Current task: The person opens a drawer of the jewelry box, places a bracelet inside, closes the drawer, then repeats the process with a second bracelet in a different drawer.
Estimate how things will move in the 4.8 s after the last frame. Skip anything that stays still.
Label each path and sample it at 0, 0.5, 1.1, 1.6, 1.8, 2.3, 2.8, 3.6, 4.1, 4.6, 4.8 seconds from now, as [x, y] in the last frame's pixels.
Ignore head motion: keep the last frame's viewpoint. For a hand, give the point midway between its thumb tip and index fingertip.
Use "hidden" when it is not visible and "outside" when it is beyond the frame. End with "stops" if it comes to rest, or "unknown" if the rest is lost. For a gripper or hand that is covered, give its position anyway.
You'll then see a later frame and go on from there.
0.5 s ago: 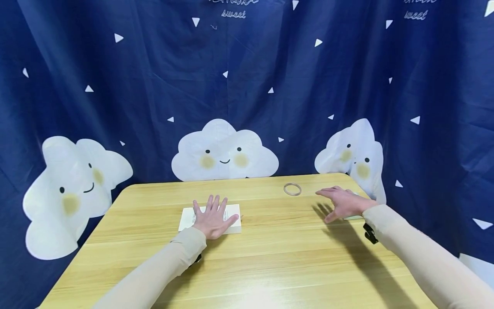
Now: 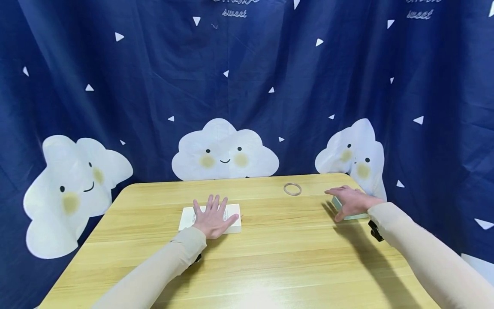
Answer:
mint green jewelry box with sliding drawer: [350, 207] [350, 207] [350, 207] [350, 208] [350, 208] [350, 208] [350, 208] [348, 208] [341, 207] [333, 208] [328, 208]
right hand: [329, 207] [339, 208] [347, 207] [348, 207] [348, 207] [347, 208] [346, 208] [343, 207] [335, 206] [326, 206] [322, 206]

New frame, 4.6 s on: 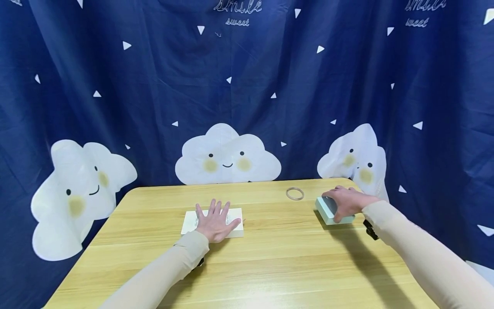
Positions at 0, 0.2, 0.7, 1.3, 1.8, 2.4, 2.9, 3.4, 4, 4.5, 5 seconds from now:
mint green jewelry box with sliding drawer: [334, 210] [330, 210] [319, 213] [307, 215] [297, 216] [290, 216] stops
right hand: [328, 209] [324, 210] [313, 212] [300, 215] [291, 216] [284, 216] [282, 216] [282, 217] [282, 216] [285, 216] [295, 216]

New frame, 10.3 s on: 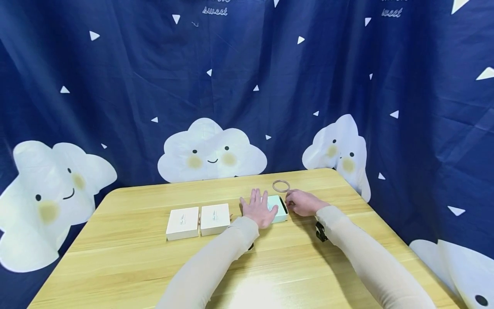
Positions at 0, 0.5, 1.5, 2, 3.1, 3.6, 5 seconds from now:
right hand: [288, 210] [294, 209] [305, 208] [306, 208] [293, 193] [284, 188] [276, 190]

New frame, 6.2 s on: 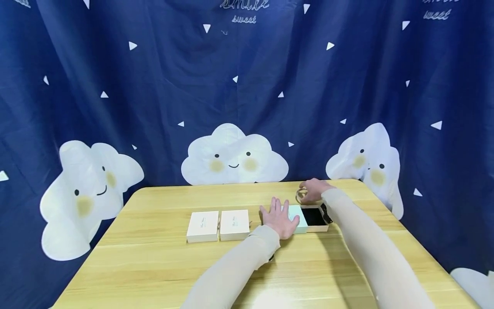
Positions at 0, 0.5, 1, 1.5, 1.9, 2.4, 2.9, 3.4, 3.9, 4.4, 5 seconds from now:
silver bangle bracelet: [303, 196] [304, 195] [307, 198] [309, 202] [311, 207] [312, 212] [312, 215] stops
right hand: [300, 196] [301, 197] [303, 199] [305, 204] [308, 207] [310, 212] [309, 215] [308, 218] [308, 219] [309, 218] [317, 217]

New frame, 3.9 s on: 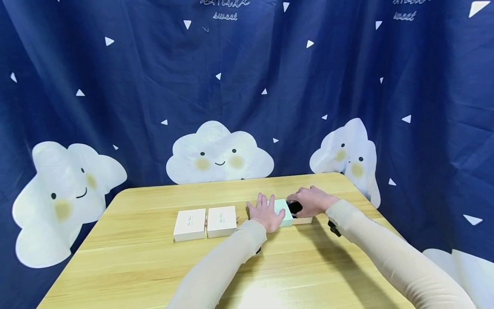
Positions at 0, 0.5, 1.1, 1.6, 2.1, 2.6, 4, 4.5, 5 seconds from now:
right hand: [293, 212] [293, 210] [301, 210] [303, 210] [303, 209] [302, 208] [296, 210] stops

